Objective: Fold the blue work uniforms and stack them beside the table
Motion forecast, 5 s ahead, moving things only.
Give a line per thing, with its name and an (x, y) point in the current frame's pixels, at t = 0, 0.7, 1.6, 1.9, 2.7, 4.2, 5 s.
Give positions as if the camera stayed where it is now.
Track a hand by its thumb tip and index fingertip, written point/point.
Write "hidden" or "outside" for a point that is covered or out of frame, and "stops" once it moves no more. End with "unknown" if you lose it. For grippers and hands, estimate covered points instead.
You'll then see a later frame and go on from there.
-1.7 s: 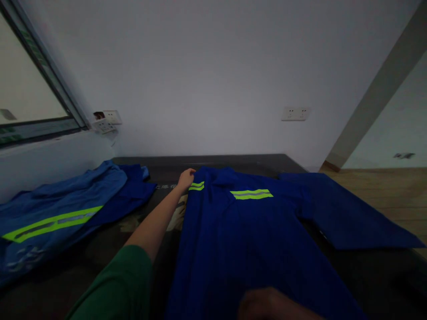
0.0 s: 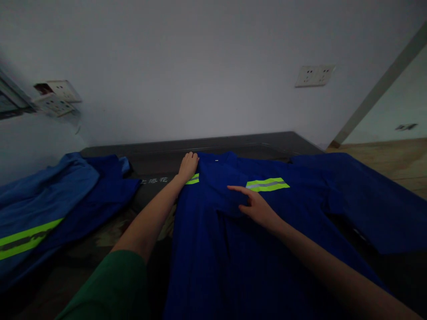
dark blue work shirt with reflective stripes: (247, 247) (248, 248) (247, 248) (246, 256) (254, 268) (253, 270) (258, 283)
left hand: (198, 160)/(198, 160) (206, 158)/(204, 162) (199, 159)/(202, 157) (206, 189)/(205, 179) (207, 198)/(211, 194) (227, 233)/(230, 216) (228, 260)/(223, 227)
right hand: (242, 208)/(228, 186) (239, 182)/(233, 168) (242, 202)/(237, 190) (213, 212)/(215, 205) (219, 211)/(215, 205) (235, 214)/(226, 209) (230, 237)/(222, 220)

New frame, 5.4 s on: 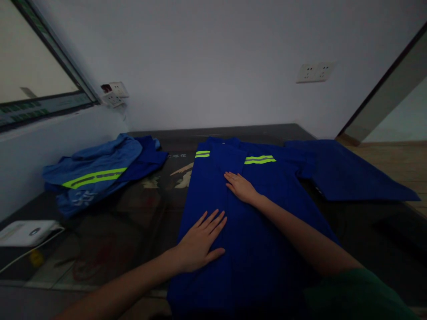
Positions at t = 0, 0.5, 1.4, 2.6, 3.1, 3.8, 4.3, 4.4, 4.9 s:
dark blue work shirt with reflective stripes: (244, 212) (245, 219) (240, 204) (236, 200) (237, 200) (234, 199) (236, 202) stops
left hand: (224, 252)/(230, 220) (215, 318)/(247, 306) (208, 167)/(211, 162) (217, 149)/(214, 143) (216, 149)/(214, 143) (209, 147)/(208, 144) (209, 148)/(205, 143) (209, 147)/(208, 143) (219, 154)/(219, 149)
right hand: (227, 185)/(222, 176) (226, 185)/(223, 175) (222, 172)/(221, 167) (223, 153)/(225, 148) (224, 148)/(222, 146) (223, 147)/(222, 145) (219, 154)/(224, 148) (219, 154)/(224, 148) (222, 156)/(224, 150)

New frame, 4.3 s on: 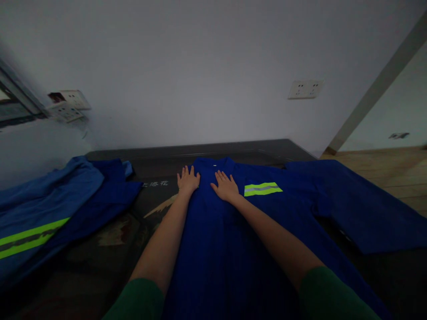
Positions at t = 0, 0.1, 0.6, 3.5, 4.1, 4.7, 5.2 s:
dark blue work shirt with reflective stripes: (237, 251) (235, 250) (240, 250) outside (234, 318) outside (228, 289)
left hand: (197, 173)/(192, 167) (198, 173)/(196, 167) (211, 182)/(210, 174) (210, 197)/(202, 172) (196, 211)/(197, 197) (206, 228)/(221, 213) (206, 223)/(217, 208)

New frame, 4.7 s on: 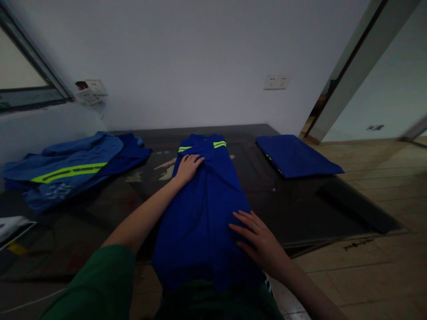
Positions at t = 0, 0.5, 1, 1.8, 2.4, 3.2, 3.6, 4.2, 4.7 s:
dark blue work shirt with reflective stripes: (205, 196) (205, 189) (205, 180) stops
left hand: (195, 166)/(205, 159) (195, 166)/(203, 158) (192, 151)/(195, 150) (189, 145)/(190, 146) (190, 143)/(190, 148) (208, 148)/(209, 145) (209, 153)/(210, 148) (209, 153)/(210, 148) (204, 150)/(206, 148)
right hand: (241, 239)/(230, 228) (229, 247)/(217, 233) (229, 146)/(227, 150) (225, 137)/(224, 136) (217, 136)/(220, 139) (216, 136)/(217, 136) (216, 141)/(220, 136) (219, 149)/(222, 145) (220, 139)/(222, 139)

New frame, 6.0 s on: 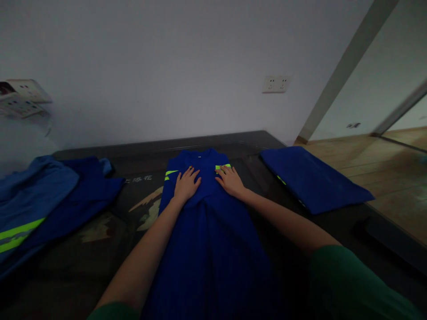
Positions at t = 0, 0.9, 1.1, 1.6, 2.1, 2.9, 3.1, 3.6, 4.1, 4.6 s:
dark blue work shirt with reflective stripes: (207, 224) (207, 235) (206, 234) (207, 233) (207, 234) (207, 232) stops
left hand: (200, 177)/(200, 170) (197, 201)/(204, 193) (199, 198)/(202, 193) (203, 202)/(205, 197) (202, 204)/(203, 204) (200, 211)/(203, 203) (202, 216)/(206, 207) (201, 211)/(207, 194) (202, 211)/(209, 202) (198, 213)/(205, 210)
right hand: (216, 178)/(215, 171) (211, 212)/(213, 205) (206, 208)/(209, 201) (211, 196)/(214, 198) (209, 198)/(211, 201) (210, 199)/(212, 203) (208, 202)/(210, 203) (208, 204)/(210, 206) (208, 200)/(210, 203) (210, 201)/(208, 207)

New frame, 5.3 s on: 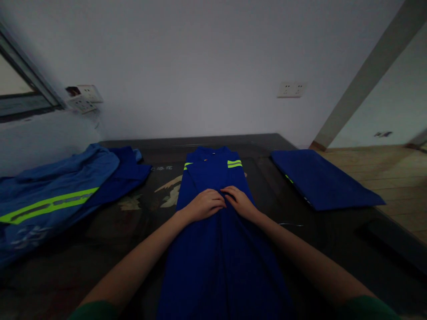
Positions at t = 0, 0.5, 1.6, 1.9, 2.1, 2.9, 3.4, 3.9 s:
dark blue work shirt with reflective stripes: (217, 213) (217, 216) (217, 218) (217, 218) (217, 219) (222, 227) (225, 241) (223, 250)
left hand: (221, 207)/(225, 208) (227, 208)/(227, 209) (221, 215)/(224, 218) (229, 229)/(233, 232) (229, 228)/(230, 228) (232, 248)/(241, 237) (235, 279)/(238, 280) (227, 303)/(238, 268)
right hand: (226, 195)/(219, 192) (227, 194)/(219, 192) (216, 191)/(217, 190) (215, 191)/(216, 190) (215, 191)/(216, 191) (215, 191)/(216, 191) (244, 187)/(241, 187) (262, 254)/(264, 258)

